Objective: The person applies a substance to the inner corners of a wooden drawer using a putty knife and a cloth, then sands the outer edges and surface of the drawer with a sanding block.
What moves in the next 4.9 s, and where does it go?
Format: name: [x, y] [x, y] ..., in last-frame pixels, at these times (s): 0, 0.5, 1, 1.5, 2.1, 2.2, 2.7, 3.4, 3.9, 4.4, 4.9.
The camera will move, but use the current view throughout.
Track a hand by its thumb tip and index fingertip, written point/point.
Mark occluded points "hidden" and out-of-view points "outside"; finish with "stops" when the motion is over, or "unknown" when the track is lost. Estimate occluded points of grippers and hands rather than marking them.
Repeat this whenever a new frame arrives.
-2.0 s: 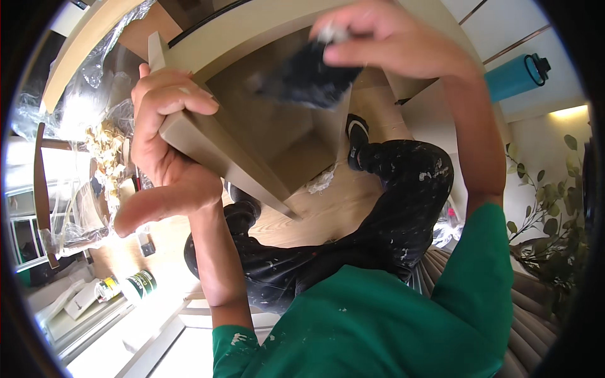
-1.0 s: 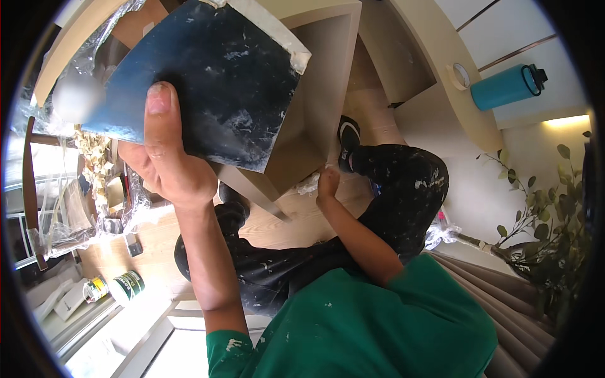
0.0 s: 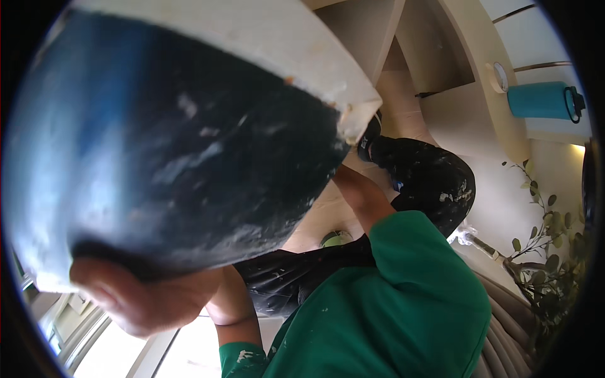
blue steel putty knife: [189, 142] [177, 174] [179, 155] [201, 157] [174, 161] [184, 143] [154, 209] [191, 197] [141, 166] [149, 156] [168, 158]
white cloth: [331, 190] [331, 198] [317, 166] hidden hidden hidden [294, 156] [337, 130] [351, 125] [367, 118] [420, 36]
beige wooden drawer: [354, 43] [307, 75] [332, 71] [371, 20] [319, 70] [325, 34] [288, 75] [255, 31] [74, 71] [213, 282] [257, 269]
left hand: [94, 227]/[82, 164] [99, 248]/[84, 192] [107, 248]/[103, 185] [145, 199]/[127, 123] [122, 173]/[121, 106] [113, 190]/[112, 94] [82, 252]/[79, 148] [131, 264]/[155, 126] [152, 207]/[141, 142] [130, 162]/[140, 124] [122, 159]/[156, 114]
right hand: [307, 144]/[306, 139] [318, 193]/[314, 192] [295, 182]/[289, 177] [327, 155]/[328, 152] [315, 126]/[314, 119] [324, 126]/[326, 117] [284, 160]/[282, 157] [309, 127]/[311, 115] [332, 146]/[322, 137] [341, 129]/[331, 121] [427, 19]/[456, 3]

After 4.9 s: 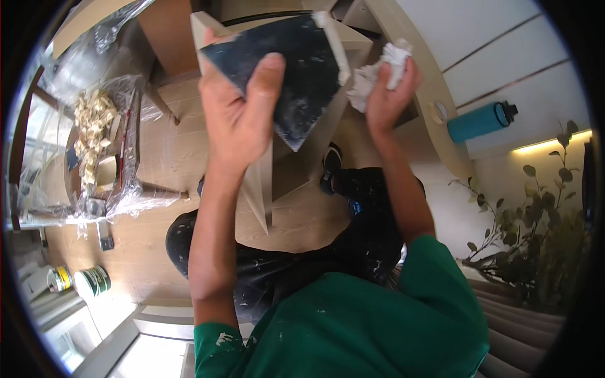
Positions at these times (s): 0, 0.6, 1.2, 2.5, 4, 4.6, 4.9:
blue steel putty knife: [284, 71] [230, 82] [235, 88] [231, 102] [237, 98] [240, 102] [239, 105]
white cloth: [378, 76] [310, 195] [296, 190] [292, 180] hidden hidden [311, 182]
beige wooden drawer: [293, 151] [312, 96] [312, 97] [306, 80] [311, 71] [305, 66] [297, 69]
left hand: [274, 58]/[281, 57] [181, 71]/[193, 56] [184, 77]/[195, 65] [175, 114]/[178, 92] [186, 97]/[174, 73] [182, 115]/[177, 79] [196, 88]/[186, 69]
right hand: [384, 65]/[403, 55] [306, 188]/[318, 189] [276, 200]/[283, 197] [268, 192]/[267, 181] [288, 185]/[288, 181] [282, 181]/[281, 181] [288, 185]/[286, 180]

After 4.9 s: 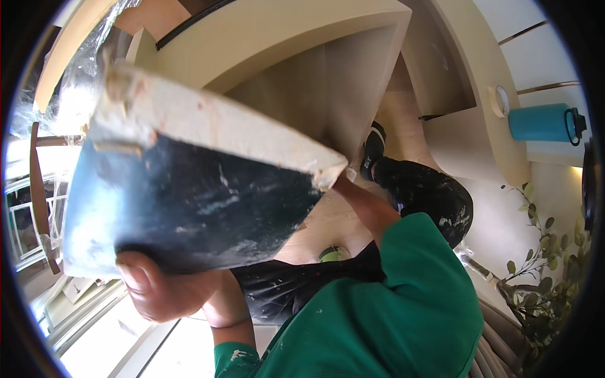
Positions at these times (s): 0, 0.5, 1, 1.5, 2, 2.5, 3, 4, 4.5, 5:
blue steel putty knife: [194, 184] [172, 229] [174, 223] [155, 200] [165, 176] [152, 166] [150, 159] [169, 150] [166, 122] [149, 156]
white cloth: [350, 175] [332, 166] [344, 161] [332, 183] [340, 192] [340, 192] [340, 192] [318, 203] [339, 182] [343, 72]
beige wooden drawer: [284, 85] [276, 101] [289, 108] [283, 99] [290, 91] [286, 90] [302, 91] [299, 95] [312, 96] [295, 89]
left hand: [105, 251]/[121, 142] [103, 271]/[90, 139] [100, 266]/[99, 129] [82, 248]/[90, 146] [102, 209]/[108, 174] [83, 203]/[92, 158] [80, 192]/[97, 142] [97, 185]/[110, 138] [89, 149]/[124, 90] [90, 185]/[98, 139]
right hand: [327, 167]/[326, 161] [307, 158]/[309, 151] [316, 157]/[316, 152] [296, 188]/[297, 185] [311, 135]/[291, 135] [287, 118]/[303, 113] [293, 121]/[315, 112] [310, 209]/[311, 195] [331, 184]/[337, 175] [299, 86]/[309, 67]

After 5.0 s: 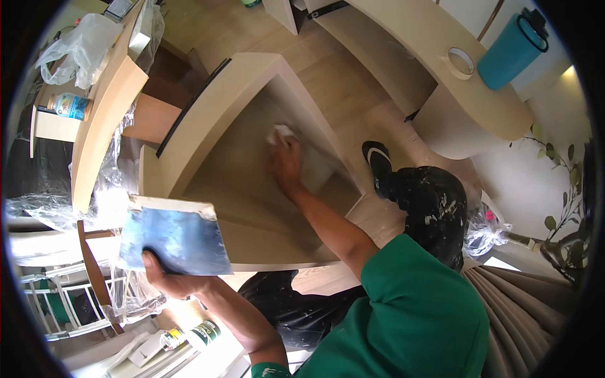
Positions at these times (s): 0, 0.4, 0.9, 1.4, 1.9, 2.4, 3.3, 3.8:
blue steel putty knife: [174, 236] [170, 251] [162, 241] [164, 251] [165, 240] [164, 255] [160, 224] [171, 220]
white cloth: [281, 134] [313, 191] [318, 185] [312, 180] [311, 182] [312, 173] [314, 190] [243, 149]
beige wooden drawer: [251, 165] [248, 163] [257, 161] [250, 166] [251, 161] [247, 163] [240, 158] [236, 161]
left hand: [142, 257]/[141, 232] [144, 267]/[135, 209] [137, 252]/[132, 205] [138, 256]/[131, 214] [136, 254]/[128, 216] [140, 260]/[129, 215] [138, 254]/[132, 240] [135, 247]/[136, 217]
right hand: [279, 147]/[278, 129] [321, 182]/[324, 175] [321, 176]/[326, 167] [311, 171]/[314, 162] [313, 170]/[316, 163] [314, 166]/[316, 163] [322, 181]/[328, 173] [240, 173]/[228, 165]

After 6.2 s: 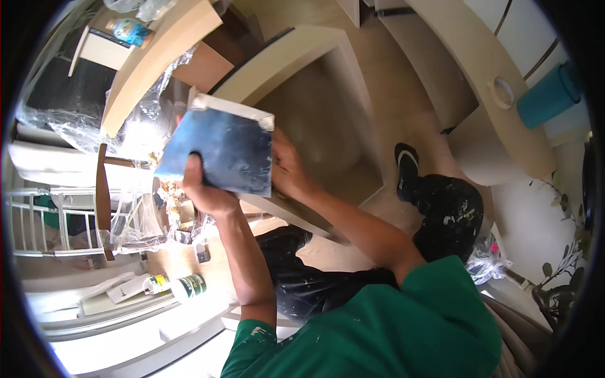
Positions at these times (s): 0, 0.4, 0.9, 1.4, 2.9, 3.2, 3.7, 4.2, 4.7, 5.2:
blue steel putty knife: [222, 146] [194, 171] [217, 151] [216, 166] [203, 227] [250, 276] outside hidden [225, 262] [265, 299]
white cloth: hidden [291, 181] [312, 190] [348, 246] [369, 234] [417, 189] [420, 167] [444, 189] [429, 231] [438, 218]
beige wooden drawer: [298, 128] [304, 133] [298, 132] [299, 133] [291, 182] [266, 198] [319, 188] [334, 196] stops
left hand: [187, 158]/[186, 125] [181, 145]/[190, 115] [164, 156]/[171, 130] [163, 170]/[165, 130] [196, 187]/[202, 131] [238, 233]/[256, 209] [291, 316]/[312, 279] [252, 326]/[265, 266] [207, 267]/[211, 256] [263, 281]/[255, 282]
right hand: [255, 152]/[248, 134] [275, 144]/[276, 127] [312, 205]/[306, 199] [334, 216]/[331, 212] [370, 232]/[371, 226] [440, 157]/[433, 136] [440, 132]/[442, 100] [452, 165]/[454, 129] [429, 226]/[430, 203] [440, 204]/[447, 177]

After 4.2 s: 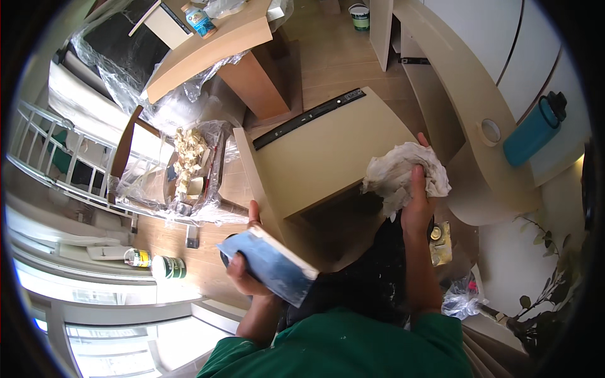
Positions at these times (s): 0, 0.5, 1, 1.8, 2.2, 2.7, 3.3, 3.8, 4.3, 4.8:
blue steel putty knife: [270, 265] [220, 219] [242, 264] [233, 286] [233, 286] [233, 286] [233, 286] hidden hidden hidden
white cloth: [405, 177] [401, 237] [411, 228] [415, 241] stops
beige wooden drawer: [321, 175] [324, 181] [324, 181] [324, 181] [324, 181] [324, 181] [313, 183] [326, 189] stops
gray sanding block: [181, 210] [181, 210] [181, 210] [183, 204] [149, 185] [298, 151] [402, 153] [392, 176] [293, 177] [297, 234]
left hand: [228, 258]/[255, 214] [197, 234]/[204, 228] [243, 265]/[235, 266] [189, 210]/[191, 204] [129, 195]/[130, 188] [261, 185]/[258, 159] [284, 317]/[303, 277] [274, 339]/[297, 285] [272, 177]/[276, 127] [265, 264]/[293, 239]
right hand: [419, 168]/[425, 143] [402, 234]/[406, 215] [416, 220]/[424, 196] [473, 217]/[481, 203] [486, 224]/[470, 162] [339, 126]/[299, 105] [447, 129]/[401, 109] [424, 166]/[391, 141] [307, 166]/[289, 151] [334, 105]/[334, 105]

